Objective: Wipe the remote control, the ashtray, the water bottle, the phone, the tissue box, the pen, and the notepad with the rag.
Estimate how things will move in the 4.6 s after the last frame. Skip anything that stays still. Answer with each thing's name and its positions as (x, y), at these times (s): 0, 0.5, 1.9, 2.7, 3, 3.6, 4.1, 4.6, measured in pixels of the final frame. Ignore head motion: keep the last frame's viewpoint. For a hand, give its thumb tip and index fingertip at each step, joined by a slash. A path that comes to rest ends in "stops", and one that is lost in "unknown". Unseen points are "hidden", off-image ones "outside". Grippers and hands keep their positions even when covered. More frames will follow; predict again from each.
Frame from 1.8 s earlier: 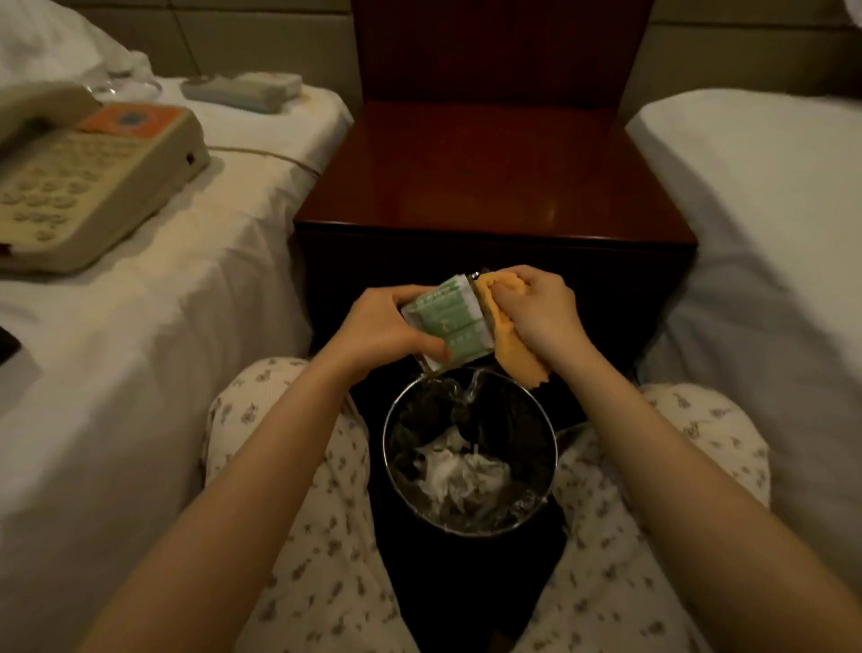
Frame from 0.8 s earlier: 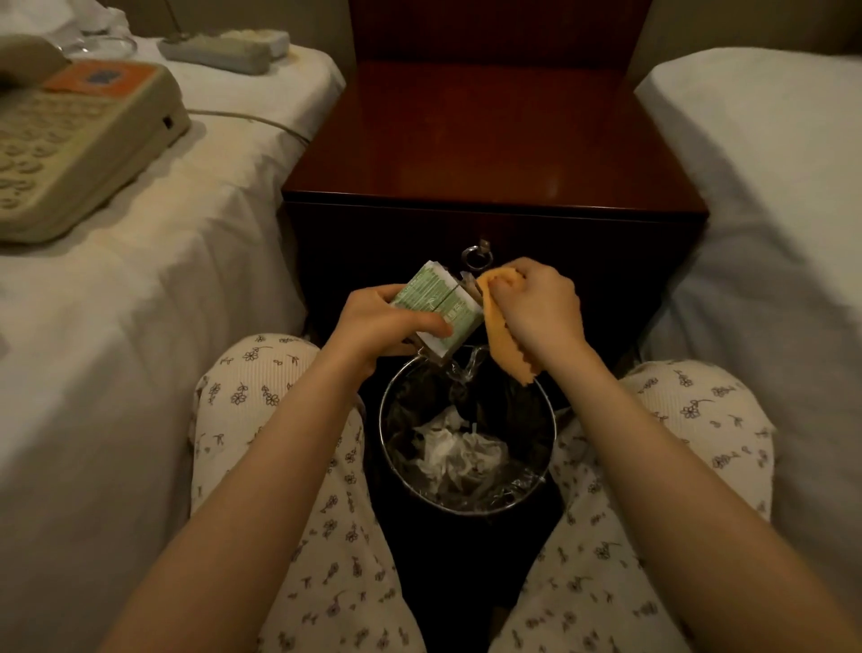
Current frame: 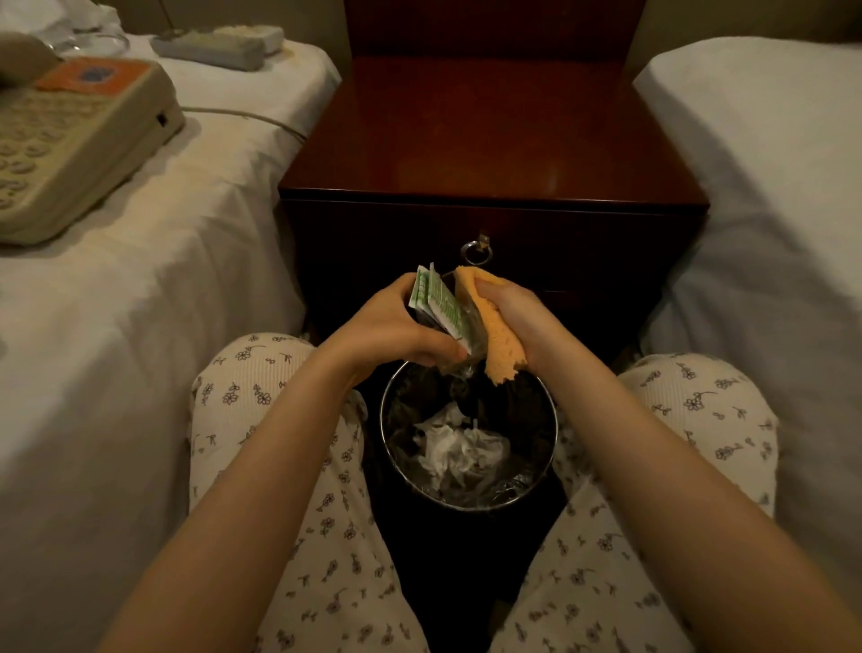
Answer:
orange rag: (497, 334) (486, 331) (477, 317) (495, 338) (467, 289) (466, 343) (466, 378) (459, 373)
clear holder with green paper packets: (443, 310) (434, 300) (433, 290) (440, 296) (428, 288) (419, 278) (452, 296) (443, 289)
left hand: (464, 351)/(452, 287) (468, 338)/(432, 284) (466, 308)/(416, 284) (468, 316)/(429, 289) (457, 308)/(437, 301) (437, 277)/(424, 287) (463, 306)/(452, 306) (454, 296)/(441, 298)
right hand: (468, 279)/(461, 282) (465, 265)/(461, 269) (483, 261)/(475, 251) (484, 274)/(471, 279) (474, 270)/(480, 247) (481, 298)/(477, 287) (449, 324)/(433, 326) (451, 322)/(437, 324)

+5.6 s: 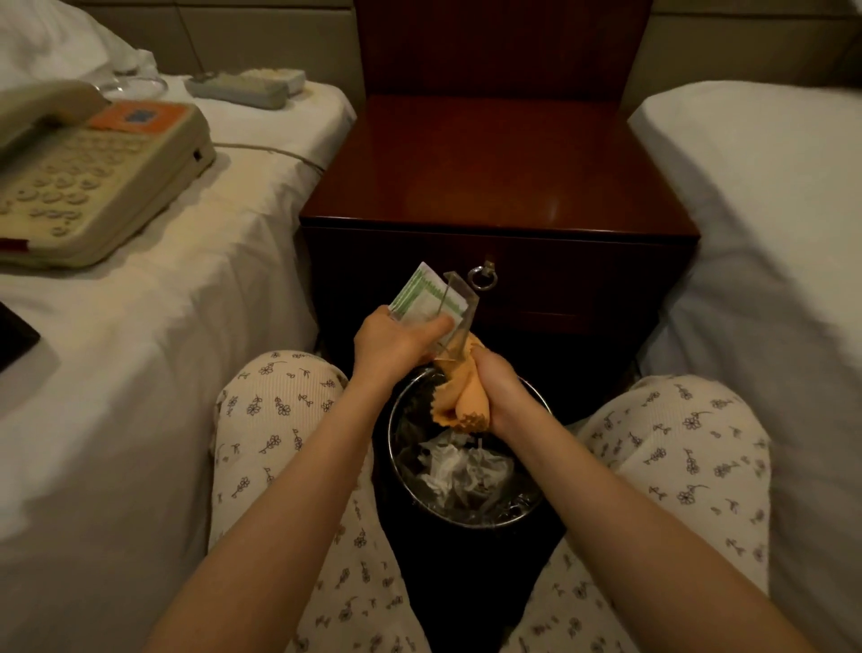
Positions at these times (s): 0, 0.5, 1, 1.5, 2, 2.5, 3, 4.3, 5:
orange rag: (461, 390) (454, 342) (423, 241) (399, 169) (262, 135) (255, 169) (267, 156) (415, 127) (525, 324)
clear holder with green paper packets: (436, 307) (383, 230) (333, 140) (315, 109) (224, 41) (221, 83) (207, 86) stops
glass ashtray: (132, 89) (132, 89) (132, 89) (132, 89) (132, 89) (132, 89) (171, 103) (350, 27) (434, 286)
left hand: (457, 314)/(427, 315) (406, 219)/(370, 233) (333, 145)/(318, 130) (291, 109)/(303, 38) (216, 13)/(225, 48) (204, 36)/(190, 79) (151, 86)/(141, 90) (324, 33)/(334, 31) (421, 267)/(449, 262)
right hand: (457, 341)/(439, 340) (456, 292)/(442, 279) (369, 133)/(390, 111) (332, 127)/(340, 91) (215, 62)/(268, 58) (211, 107)/(228, 118) (224, 85)/(237, 94) (377, 7)/(372, 47) (472, 260)/(466, 274)

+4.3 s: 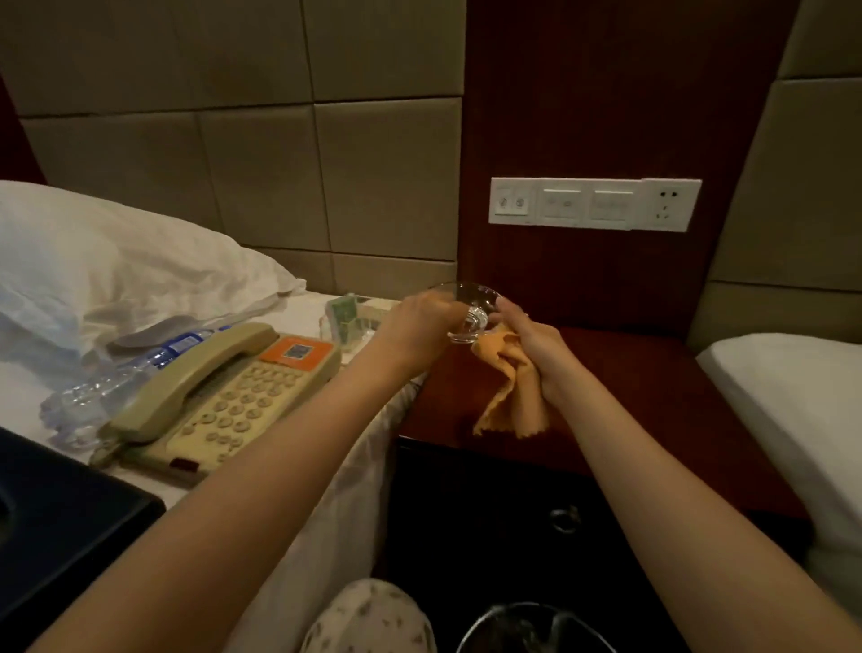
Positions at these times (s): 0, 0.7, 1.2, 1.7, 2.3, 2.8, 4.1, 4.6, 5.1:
orange rag: (512, 386) (625, 611) (536, 553) (516, 590) (546, 618) outside outside outside outside
glass ashtray: (467, 312) (525, 542) (533, 635) (526, 649) outside (526, 623) (520, 609) (526, 611) (547, 631)
left hand: (450, 321)/(456, 316) (511, 521)/(537, 513) (520, 542)/(566, 563) (504, 559)/(562, 604) (521, 569)/(576, 608) (506, 564)/(543, 607) (495, 554)/(524, 580) (503, 571)/(532, 590) (586, 645)/(533, 567)
right hand: (491, 306)/(482, 326) (564, 522)/(555, 531) (514, 541)/(523, 543) (511, 602)/(496, 582) (535, 579)/(525, 574) outside (548, 591)/(548, 574) (541, 596)/(545, 613) (563, 597)/(562, 604)

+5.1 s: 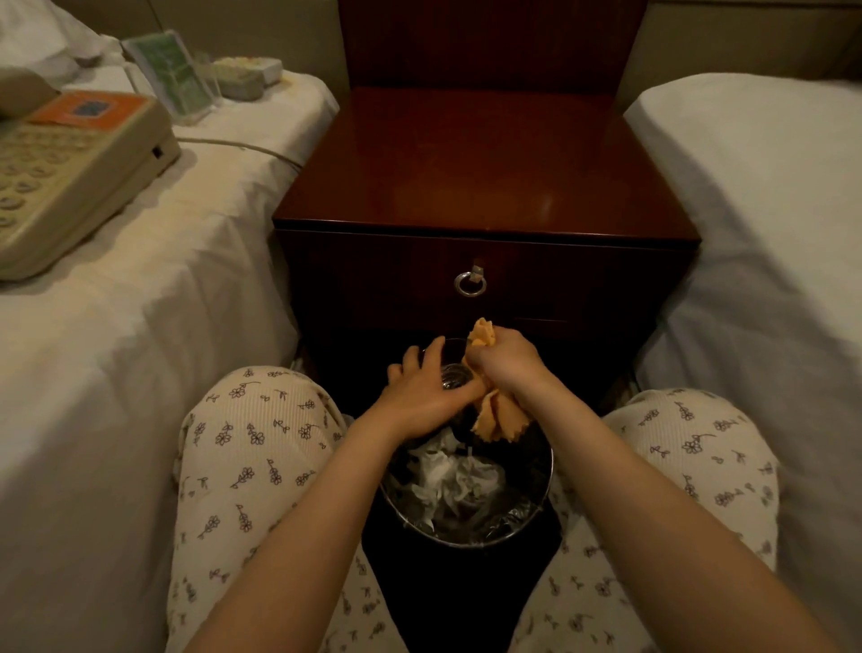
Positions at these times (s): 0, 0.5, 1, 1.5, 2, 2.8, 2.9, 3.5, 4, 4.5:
orange rag: (494, 401) (498, 375) (474, 367) (455, 410) (477, 397) (491, 376) (502, 374) (493, 385) (475, 383) (471, 396)
glass ashtray: (451, 376) (466, 405) (450, 390) (408, 370) (422, 350) (464, 405) (470, 404) (447, 362) (447, 383) (420, 364)
left hand: (485, 379)/(442, 332) (492, 362)/(500, 374) (447, 324)/(491, 371) (394, 323)/(453, 349) (390, 312)/(464, 337) (461, 343)/(502, 404) (464, 345)/(505, 404) (421, 313)/(478, 353) (440, 318)/(460, 353) (395, 317)/(436, 342)
right hand: (468, 350)/(467, 355) (470, 310)/(469, 333) (455, 301)/(446, 308) (419, 373)/(420, 361) (461, 338)/(462, 339) (459, 331)/(456, 338) (470, 329)/(473, 337) (471, 341)/(466, 344) (461, 342)/(439, 329) (460, 366)/(447, 363)

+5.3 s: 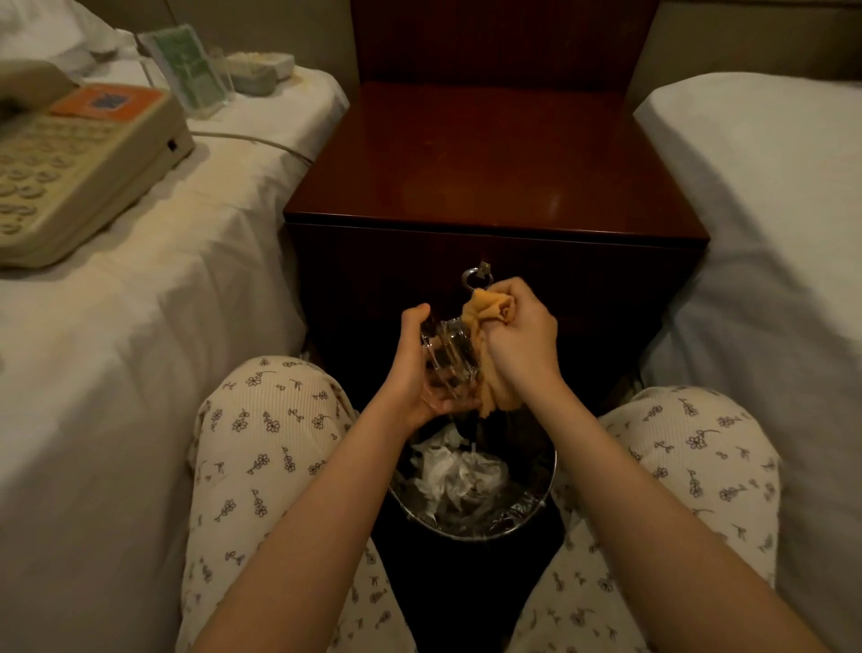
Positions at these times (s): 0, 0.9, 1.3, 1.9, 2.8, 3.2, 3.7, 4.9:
orange rag: (485, 343) (470, 355) (382, 254) (228, 58) (231, 119) (153, 107) (143, 134) outside
glass ashtray: (450, 358) (428, 310) (326, 128) outside (130, 77) (111, 69) stops
left hand: (430, 307)/(477, 342) (402, 257)/(433, 299) (332, 41)/(297, 138) outside (84, 58)/(85, 70) outside outside outside
right hand: (481, 313)/(476, 302) (455, 295)/(443, 265) (348, 130)/(350, 155) outside (194, 41)/(199, 64) (93, 9)/(108, 40) (76, 42)/(92, 70) outside

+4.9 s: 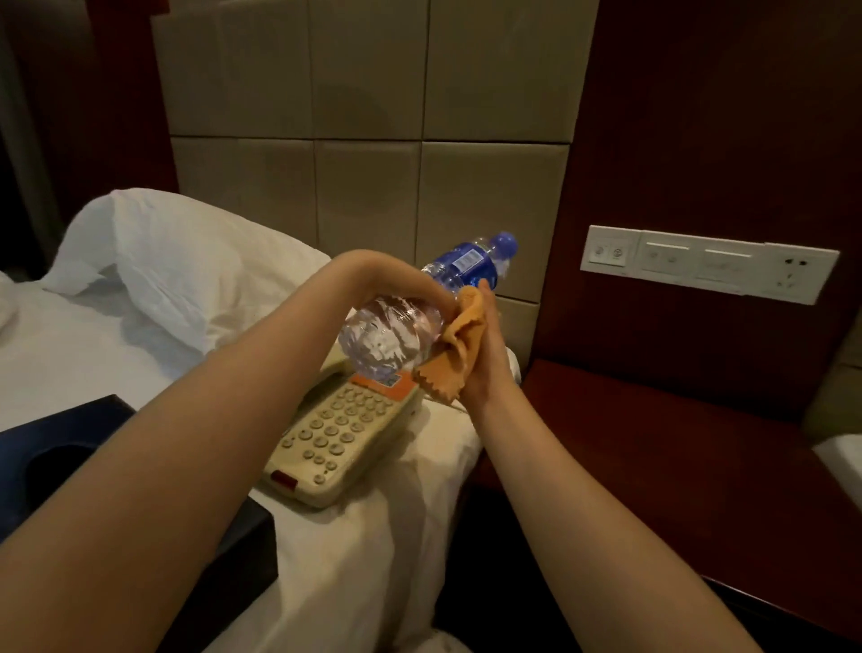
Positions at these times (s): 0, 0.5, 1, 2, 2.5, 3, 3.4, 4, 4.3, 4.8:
orange rag: (455, 347) (614, 456) (759, 640) (639, 616) (817, 631) (695, 611) outside outside outside outside
water bottle with blue label: (424, 304) (575, 424) outside outside outside outside outside outside (668, 652) outside
left hand: (456, 312)/(436, 316) (617, 426)/(595, 418) outside outside outside outside outside outside (673, 579)/(681, 593) outside/(712, 638)
right hand: (479, 282)/(432, 294) (614, 378)/(574, 377) (779, 579)/(767, 591) (667, 620)/(647, 591) (795, 599)/(779, 577) outside (736, 603)/(730, 608) (709, 646)/(699, 608) (691, 652)/(700, 632) outside

